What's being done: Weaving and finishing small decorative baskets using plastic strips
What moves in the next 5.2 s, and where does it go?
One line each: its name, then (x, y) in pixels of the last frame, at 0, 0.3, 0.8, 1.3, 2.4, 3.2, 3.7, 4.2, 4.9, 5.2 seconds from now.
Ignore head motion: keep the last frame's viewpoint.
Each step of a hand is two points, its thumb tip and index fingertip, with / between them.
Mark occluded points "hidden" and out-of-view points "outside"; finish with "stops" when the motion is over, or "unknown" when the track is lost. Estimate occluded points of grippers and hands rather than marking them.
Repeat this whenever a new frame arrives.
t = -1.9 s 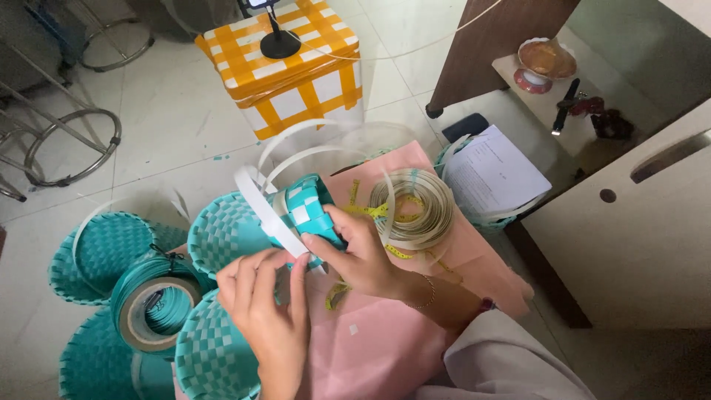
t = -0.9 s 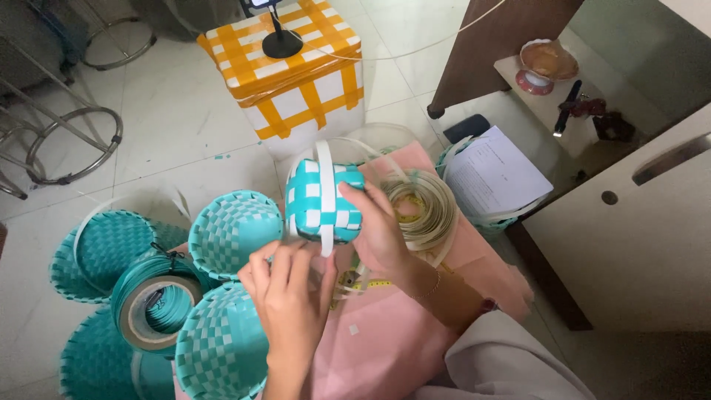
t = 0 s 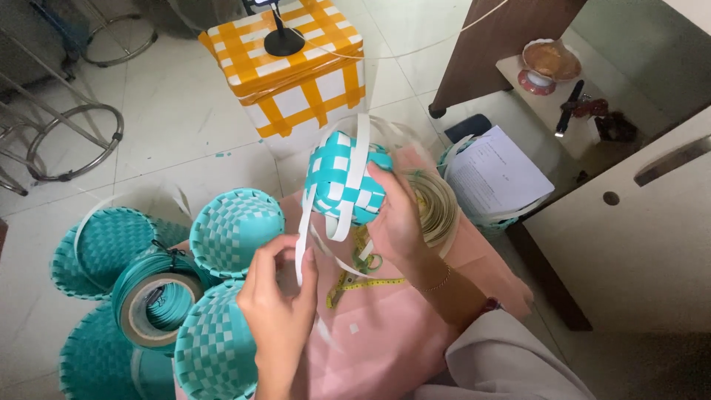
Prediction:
small teal and white woven basket: (347, 180) (352, 175) (332, 203) (339, 192) (354, 186) (347, 188) (403, 133) (402, 131) (334, 185) (369, 155)
white plastic weaving strip: (304, 239) (302, 239) (338, 192) (339, 221) (341, 231) (335, 226) (362, 222) (364, 231) (334, 240) (345, 235)
left hand: (307, 256)/(294, 242) (307, 257)/(296, 246) (333, 254)/(321, 255) (351, 266)/(332, 269) (345, 275)/(336, 280) (335, 268)/(328, 272) (344, 281)/(340, 283) (336, 303)/(337, 293) (342, 260)/(330, 254) (346, 282)/(342, 272)
right hand: (377, 170)/(363, 160) (380, 170)/(367, 157) (353, 204)/(344, 186) (359, 193)/(351, 175) (372, 203)/(370, 188) (359, 208)/(357, 191) (422, 134)/(417, 120) (424, 119)/(419, 110) (354, 180)/(345, 165) (393, 153)/(383, 142)

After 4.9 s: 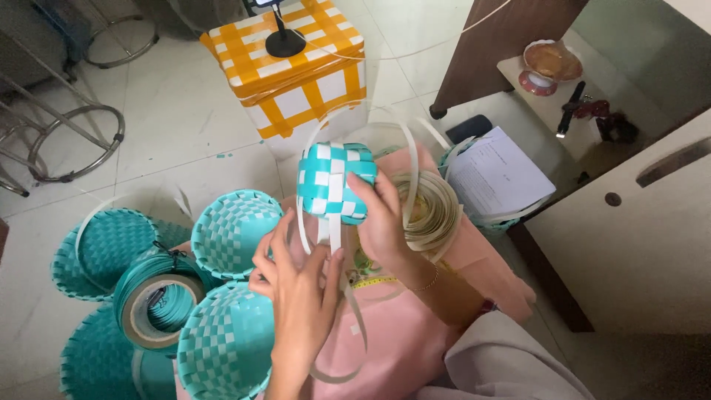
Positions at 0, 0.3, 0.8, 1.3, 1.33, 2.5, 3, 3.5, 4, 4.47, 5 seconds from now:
small teal and white woven basket: (336, 183) (371, 154) (382, 134) (359, 163) (349, 161) (320, 199) (316, 198) (324, 203) stops
white plastic weaving strip: (336, 239) (347, 234) (326, 221) (306, 277) (301, 266) (323, 223) (311, 225) (318, 228) (325, 229) (317, 231) (320, 229)
left hand: (344, 258)/(332, 252) (348, 280)/(344, 271) (314, 283)/(315, 291) (252, 301)/(289, 251) (259, 297)/(284, 243) (321, 242)/(308, 229) (312, 237)/(295, 230) (323, 243)/(301, 233) (331, 250)/(311, 237) (321, 243)/(303, 232) (326, 243)/(303, 236)
right hand: (356, 179)/(347, 164) (395, 152)/(385, 141) (381, 160)/(385, 126) (368, 142)/(363, 139) (369, 147)/(357, 139) (358, 170)/(349, 156) (345, 231)/(332, 215) (342, 207)/(334, 194) (347, 196)/(337, 182) (344, 209)/(338, 200) (349, 196)/(337, 183)

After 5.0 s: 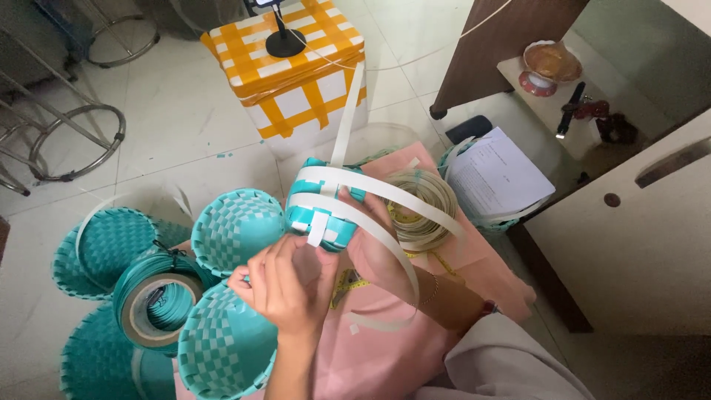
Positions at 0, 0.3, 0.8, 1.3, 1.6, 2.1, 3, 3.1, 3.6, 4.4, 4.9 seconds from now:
small teal and white woven basket: (325, 204) (323, 207) (328, 203) (333, 197) (337, 198) (334, 197) (344, 182) (355, 169) (346, 171) (407, 133) (355, 165)
white plastic weaving strip: (318, 230) (308, 240) (325, 236) (330, 201) (329, 244) (329, 205) (329, 241) (338, 232) (337, 266) (380, 222) (346, 265)
left hand: (324, 244)/(301, 237) (321, 250)/(298, 243) (332, 257)/(321, 248) (328, 255)/(324, 260) (333, 266)/(338, 277) (330, 260)/(334, 277) (337, 261)/(341, 285) (344, 267)/(346, 289) (324, 264)/(336, 253) (349, 285)/(356, 273) (367, 312)/(345, 257)
right hand: (347, 197)/(335, 184) (340, 213)/(331, 202) (349, 204)/(340, 188) (347, 228)/(335, 201) (358, 209)/(349, 187) (344, 221)/(335, 209) (357, 203)/(349, 185) (371, 190)/(369, 172) (356, 199)/(348, 177) (439, 136)/(438, 119) (364, 185)/(361, 161)

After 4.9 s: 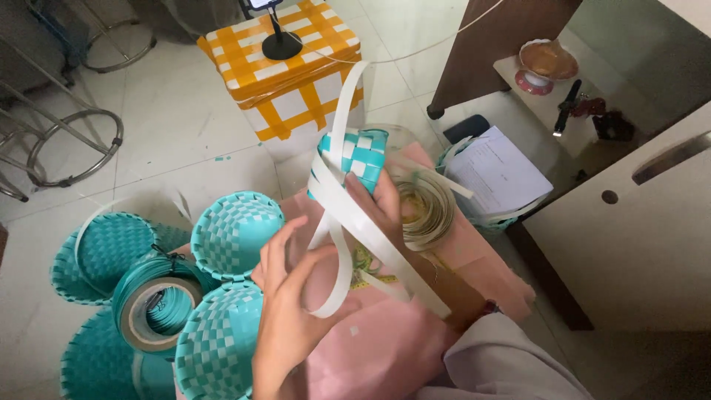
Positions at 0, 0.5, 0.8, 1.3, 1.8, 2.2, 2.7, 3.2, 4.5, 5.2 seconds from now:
small teal and white woven basket: (350, 167) (325, 194) (328, 193) (361, 155) (357, 159) (352, 164) (361, 157) (351, 161) (328, 203) (328, 203)
white plastic weaving strip: (342, 267) (371, 295) (374, 305) (346, 227) (364, 249) (365, 249) (388, 246) (327, 260) (352, 197) (357, 198)
left hand: (364, 313)/(341, 258) (347, 285)/(361, 262) (352, 289)/(369, 268) (369, 304)/(380, 285) (377, 317)/(387, 306) (376, 340)/(388, 323) (375, 344)/(371, 327) (287, 304)/(254, 262) (320, 251)/(307, 239) (324, 255)/(309, 242)
right hand: (360, 186)/(356, 162) (334, 209)/(323, 186) (344, 211)/(333, 190) (376, 158)/(372, 143) (380, 140)/(371, 134) (372, 140)/(358, 142) (382, 136)/(371, 137) (371, 171)/(372, 150) (362, 178)/(346, 175) (367, 178)/(349, 172)

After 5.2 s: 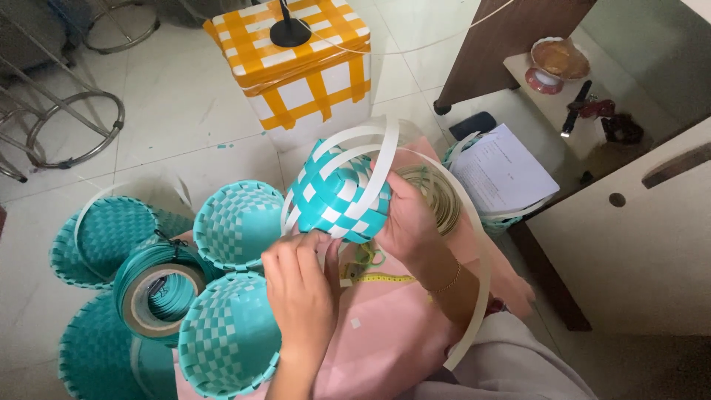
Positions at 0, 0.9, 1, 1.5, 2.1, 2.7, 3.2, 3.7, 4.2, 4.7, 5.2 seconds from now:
small teal and white woven basket: (340, 193) (341, 201) (342, 200) (344, 201) (348, 196) (345, 195) (350, 190) (370, 169) (337, 199) (362, 173) (332, 202)
white plastic weaving strip: (372, 189) (372, 194) (375, 194) (370, 197) (371, 197) (337, 200) (344, 219) (359, 230) (339, 257) (349, 245) (335, 262)
left hand: (336, 246)/(323, 232) (332, 253)/(319, 243) (331, 248)/(315, 232) (330, 256)/(316, 247) (336, 249)/(329, 249) (328, 261)/(328, 259) (339, 273)/(339, 274) (362, 282)/(348, 290) (349, 270)/(340, 279) (349, 285)/(340, 283) (341, 270)/(332, 275)
right hand: (380, 170)/(363, 163) (379, 178)/(360, 171) (381, 179)/(360, 169) (382, 185)/(363, 171) (388, 176)/(369, 166) (348, 223)/(340, 220) (360, 193)/(351, 195) (377, 181)/(370, 182) (348, 221)/(341, 223) (365, 183)/(352, 180) (338, 233)/(339, 235)

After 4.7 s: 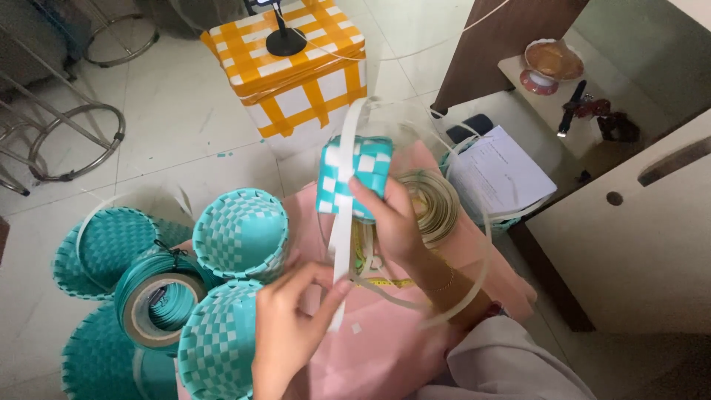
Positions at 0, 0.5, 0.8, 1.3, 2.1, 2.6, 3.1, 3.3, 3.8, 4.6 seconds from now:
small teal and white woven basket: (354, 178) (325, 207) (360, 170) (367, 157) (364, 152) (351, 166) (365, 151) (367, 151) (360, 157) (376, 145)
white plastic weaving strip: (342, 250) (328, 267) (344, 239) (337, 239) (320, 239) (305, 254) (303, 240) (311, 243) (296, 258) (308, 243)
left hand: (343, 289)/(333, 288) (335, 275)/(325, 280) (344, 298)/(332, 304) (321, 318)/(300, 331) (283, 330)/(276, 345) (263, 341)/(267, 355) (282, 309)/(287, 312) (273, 312)/(293, 332) (246, 346)/(268, 359) (252, 326)/(269, 370)
right hand: (357, 188)/(344, 185) (330, 238)/(332, 240) (367, 172)/(355, 171) (376, 148)/(365, 147) (376, 137)/(368, 138) (362, 144)/(352, 148) (377, 136)/(369, 139) (382, 133)/(374, 134) (373, 138)/(364, 143) (392, 130)/(382, 131)

